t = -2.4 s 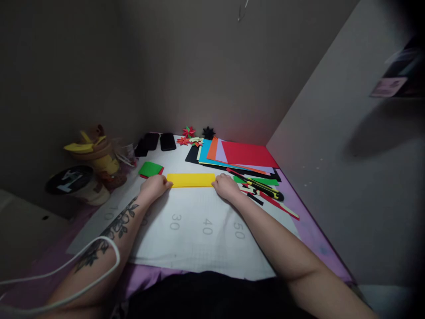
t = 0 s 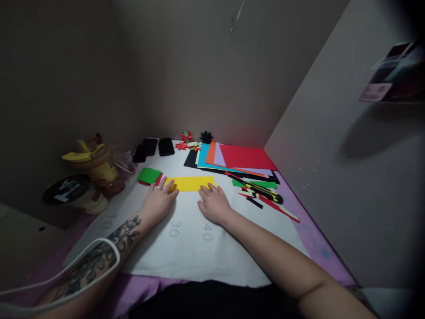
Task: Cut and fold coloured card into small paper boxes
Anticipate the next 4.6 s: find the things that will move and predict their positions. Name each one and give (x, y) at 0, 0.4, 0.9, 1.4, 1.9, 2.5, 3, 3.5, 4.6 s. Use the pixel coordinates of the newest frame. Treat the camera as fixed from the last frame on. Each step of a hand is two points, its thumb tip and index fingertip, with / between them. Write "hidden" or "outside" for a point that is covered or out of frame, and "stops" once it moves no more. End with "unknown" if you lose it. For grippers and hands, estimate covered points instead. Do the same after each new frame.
black and yellow utility knife: (264, 191) (264, 191) (258, 185) (257, 185) (242, 189) (242, 192) (238, 193) (233, 194) (230, 186)
left hand: (170, 197)/(178, 193) (158, 198)/(166, 194) (189, 201)/(193, 186) (211, 202)/(208, 187) (211, 201)/(209, 186) (211, 201)/(209, 185) (211, 201)/(206, 183) (199, 191)/(197, 181) (186, 194)/(194, 191)
right hand: (199, 202)/(198, 191) (213, 200)/(213, 191) (254, 185)/(250, 183) (252, 187)/(248, 179) (240, 191)/(233, 185) (239, 194)/(232, 189) (236, 195)/(229, 190) (234, 196)/(227, 190) (231, 189)/(222, 184)

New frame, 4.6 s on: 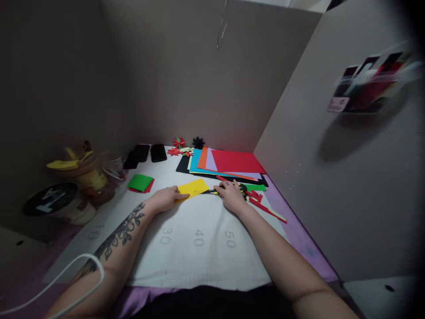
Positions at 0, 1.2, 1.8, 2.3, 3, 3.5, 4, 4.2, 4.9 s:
black and yellow utility knife: (221, 191) (216, 196) (212, 198) (208, 199) (195, 205) (185, 216) (188, 217) stops
right hand: (222, 193)/(214, 189) (217, 198)/(209, 192) (213, 201)/(205, 194) (208, 202)/(200, 196) (193, 208)/(186, 202) (187, 221)/(182, 207) (203, 197)/(200, 190) (201, 198)/(198, 192) (199, 199)/(194, 195)

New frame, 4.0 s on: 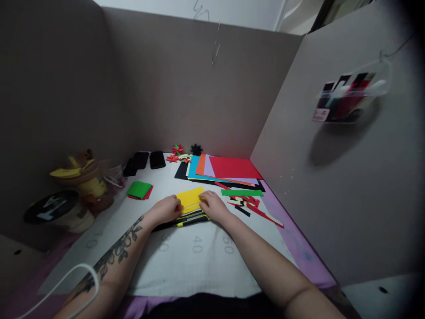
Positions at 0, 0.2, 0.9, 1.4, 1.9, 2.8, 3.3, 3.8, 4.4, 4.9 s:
folded yellow card: (182, 198) (181, 198) (179, 199) (179, 199) (184, 200) (180, 192) (175, 195) (174, 195) (178, 197) (179, 197)
black and yellow utility knife: (186, 221) (186, 221) (186, 221) (186, 221) (186, 221) (221, 184) (225, 188) (224, 194) (224, 195) (226, 190)
thin yellow card strip: (191, 210) (190, 210) (192, 210) (191, 212) (227, 188) stops
left hand: (178, 211)/(179, 212) (181, 210)/(182, 210) (184, 212)/(186, 213) (183, 215)/(188, 214) (175, 203)/(173, 195) (177, 203)/(177, 196) (175, 203)/(177, 189) (178, 204)/(180, 193) (180, 206)/(184, 198) (180, 200)/(184, 193)
right hand: (201, 203)/(198, 197) (199, 204)/(196, 198) (197, 205)/(192, 201) (197, 205)/(195, 210) (236, 183)/(235, 186) (225, 191)/(220, 181) (232, 194)/(224, 186) (229, 197)/(221, 189) (228, 197)/(219, 190) (232, 194)/(224, 187)

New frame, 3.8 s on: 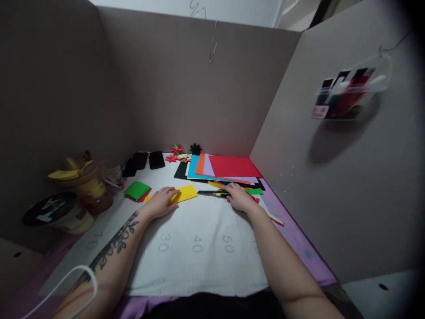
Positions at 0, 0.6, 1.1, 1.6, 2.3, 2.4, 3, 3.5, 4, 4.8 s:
folded yellow card: (174, 195) (178, 197) (178, 197) (178, 196) (178, 196) (178, 197) (175, 199) (175, 200) (175, 200) (176, 206)
black and yellow utility knife: (224, 193) (224, 194) (226, 189) (226, 192) (225, 193) (223, 195) (216, 196) stops
left hand: (177, 204)/(180, 193) (180, 206)/(184, 198) (180, 200)/(183, 193) (179, 207)/(182, 193) (179, 207)/(183, 197) (180, 207)/(184, 198) (189, 209)/(191, 196) unknown
right hand: (229, 196)/(221, 188) (228, 196)/(219, 190) (232, 193)/(224, 186) (233, 194)/(225, 187) (229, 196)/(221, 189) (226, 197)/(218, 190) (219, 199)/(209, 194) stops

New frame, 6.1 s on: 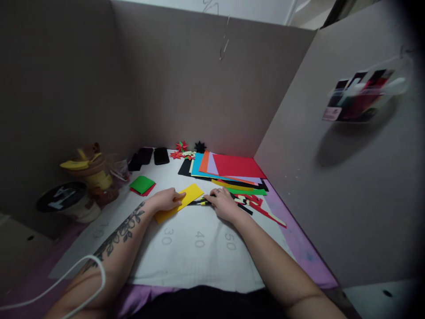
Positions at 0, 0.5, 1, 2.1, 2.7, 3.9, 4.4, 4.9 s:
folded yellow card: (179, 202) hidden hidden (180, 199) (179, 201) (177, 189) (176, 197) (176, 198)
black and yellow utility knife: (209, 201) (200, 206) (181, 221) (225, 196) (221, 193) (218, 189) (226, 189) (228, 195)
right hand: (214, 203)/(203, 198) (204, 209)/(194, 203) (189, 225)/(176, 219) (230, 196)/(220, 191) (225, 195)/(217, 189) (223, 194)/(212, 186) (230, 192)/(221, 184) (234, 197)/(224, 191)

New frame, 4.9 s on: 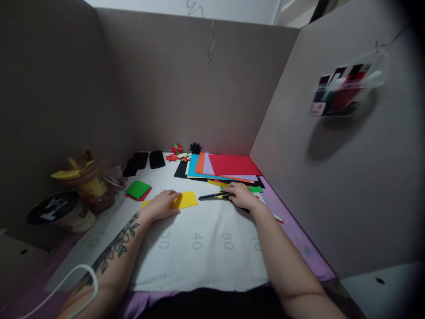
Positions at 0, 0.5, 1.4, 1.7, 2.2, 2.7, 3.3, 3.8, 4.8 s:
folded yellow card: (173, 201) (173, 201) (172, 201) (173, 200) (173, 200) (174, 201) (174, 202) (173, 204) (171, 210)
black and yellow utility knife: (224, 195) (224, 195) (222, 197) (217, 195) (212, 193) (212, 193) (212, 198) stops
left hand: (179, 210)/(182, 196) (179, 210)/(182, 197) (179, 209)/(182, 197) (180, 205)/(182, 197) (176, 199)/(184, 197) (178, 197)/(187, 190) (179, 197)/(188, 191) (173, 200)/(177, 196) (176, 201)/(177, 200)
right hand: (231, 197)/(221, 190) (230, 197)/(220, 190) (226, 198)/(216, 193) (222, 197)/(212, 192) (215, 195)/(204, 191) (214, 195)/(204, 192) (215, 200)/(205, 195) (216, 200)/(205, 195) (211, 200)/(202, 196)

